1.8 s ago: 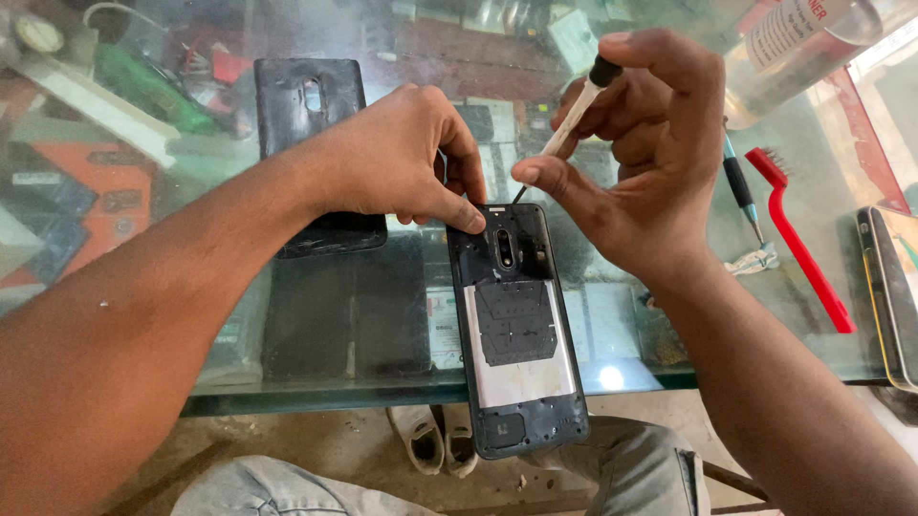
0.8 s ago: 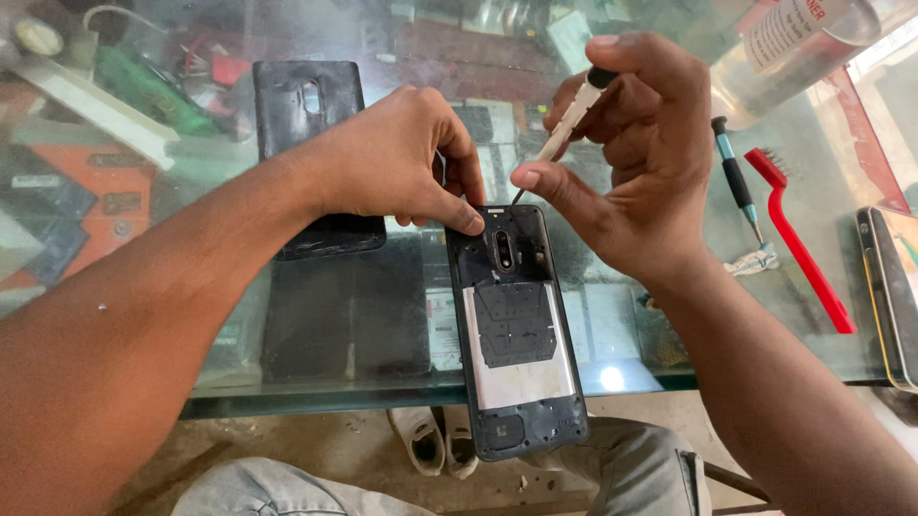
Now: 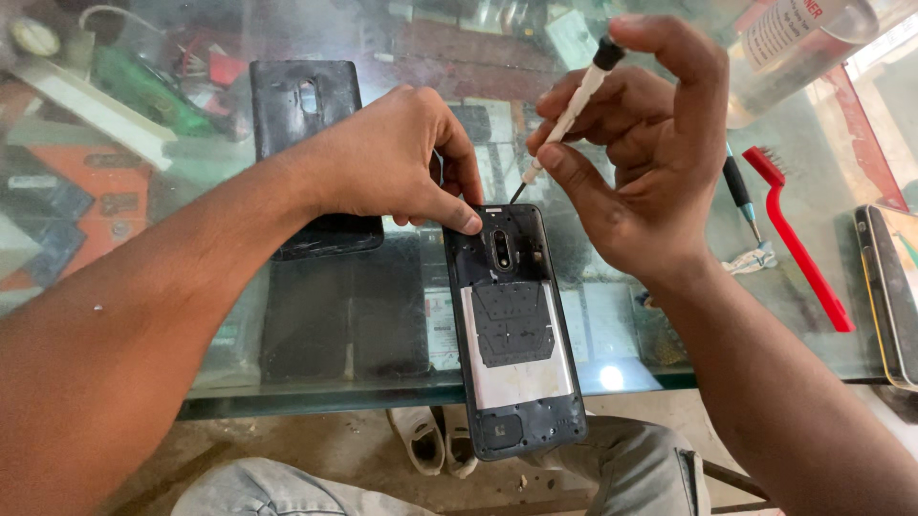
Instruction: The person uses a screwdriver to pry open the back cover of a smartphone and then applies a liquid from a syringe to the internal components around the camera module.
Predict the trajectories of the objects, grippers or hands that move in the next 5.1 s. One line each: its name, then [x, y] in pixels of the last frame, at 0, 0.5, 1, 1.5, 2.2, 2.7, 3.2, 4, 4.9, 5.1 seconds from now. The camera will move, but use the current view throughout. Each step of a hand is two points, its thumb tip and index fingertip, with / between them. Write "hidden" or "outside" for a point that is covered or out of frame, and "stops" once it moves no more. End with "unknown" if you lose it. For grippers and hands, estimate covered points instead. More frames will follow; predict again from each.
white precision screwdriver with black cap: [567, 120] [589, 105] [762, 178] [655, 295] [600, 330] [618, 320] [619, 317] [611, 306] [606, 314] [607, 315]
black smartphone with exposed internals: [512, 328] [510, 332] [499, 282] [498, 258] [494, 255] [493, 252] [498, 249] [496, 255] [491, 260] [489, 254]
left hand: [468, 224]/[463, 208] [469, 231]/[464, 212] [463, 182]/[462, 164] [457, 161]/[466, 156] [470, 179]/[462, 153] [471, 177]/[461, 153] [474, 171]/[463, 146] [470, 176]/[462, 151] [465, 178]/[459, 157] [463, 174]/[458, 152]
right hand: [541, 149]/[630, 54] [571, 128]/[694, 41] [724, 185]/[770, 167] [621, 306]/[741, 258] [572, 335]/[674, 268] [614, 329]/[715, 276] [588, 320]/[712, 282] [560, 332]/[690, 251] [536, 348]/[691, 264] [561, 331]/[696, 268]

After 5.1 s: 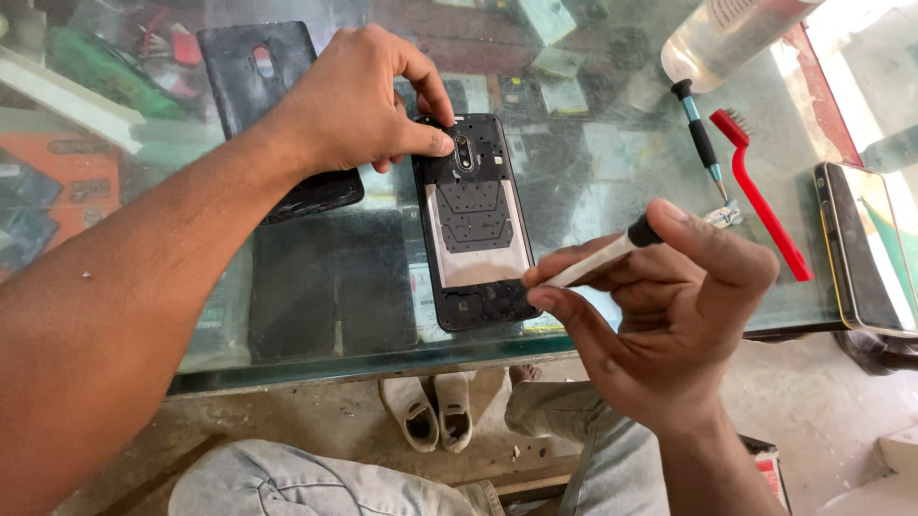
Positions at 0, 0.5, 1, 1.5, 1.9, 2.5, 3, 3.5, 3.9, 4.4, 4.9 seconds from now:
white precision screwdriver with black cap: [588, 265] [597, 255] [593, 254] [591, 263] [590, 263] [617, 246] [704, 239] [671, 240] [647, 215] [678, 224] [588, 240]
left hand: [446, 146]/[440, 125] [448, 136]/[444, 114] [448, 139]/[444, 120] [446, 142]/[439, 123] [450, 143]/[444, 122] [446, 138]/[440, 121] [445, 145]/[439, 125] [445, 94]/[434, 90] [533, 317]/[482, 229] [537, 319]/[486, 266] [540, 305]/[489, 246]
right hand: [547, 287]/[666, 210] [557, 293]/[678, 211] [554, 296]/[670, 201] [539, 291]/[662, 195] [551, 285]/[664, 205] [583, 271]/[690, 191] [659, 261]/[821, 207] [653, 230]/[759, 195] [633, 216]/[726, 147] [649, 236]/[638, 213] [560, 261]/[555, 235]

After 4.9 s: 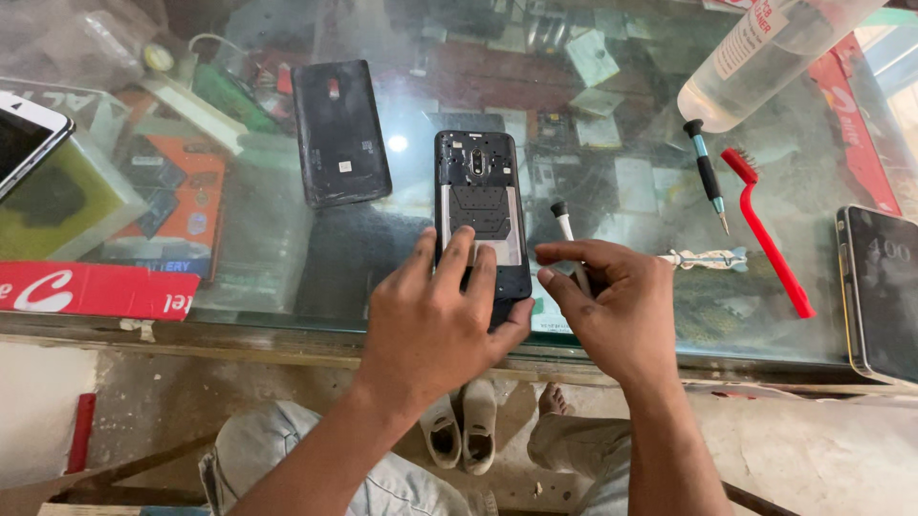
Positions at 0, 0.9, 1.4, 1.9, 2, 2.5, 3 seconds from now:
white precision screwdriver with black cap: [574, 258] [557, 305] hidden hidden hidden [569, 284] [572, 283]
black smartphone with exposed internals: [480, 222] [529, 193] [543, 194] [537, 190] stops
left hand: [522, 302]/[483, 247] [521, 276]/[526, 223] [536, 239]/[533, 209] [533, 250]/[536, 216] [528, 235]/[533, 209] [533, 260]/[522, 225] [540, 256]/[531, 231]
right hand: [548, 273]/[547, 251] [542, 266]/[530, 280] [570, 245]/[553, 285] [573, 247]/[555, 285] [572, 245]/[552, 283] [578, 241]/[553, 274] [583, 239]/[560, 276]

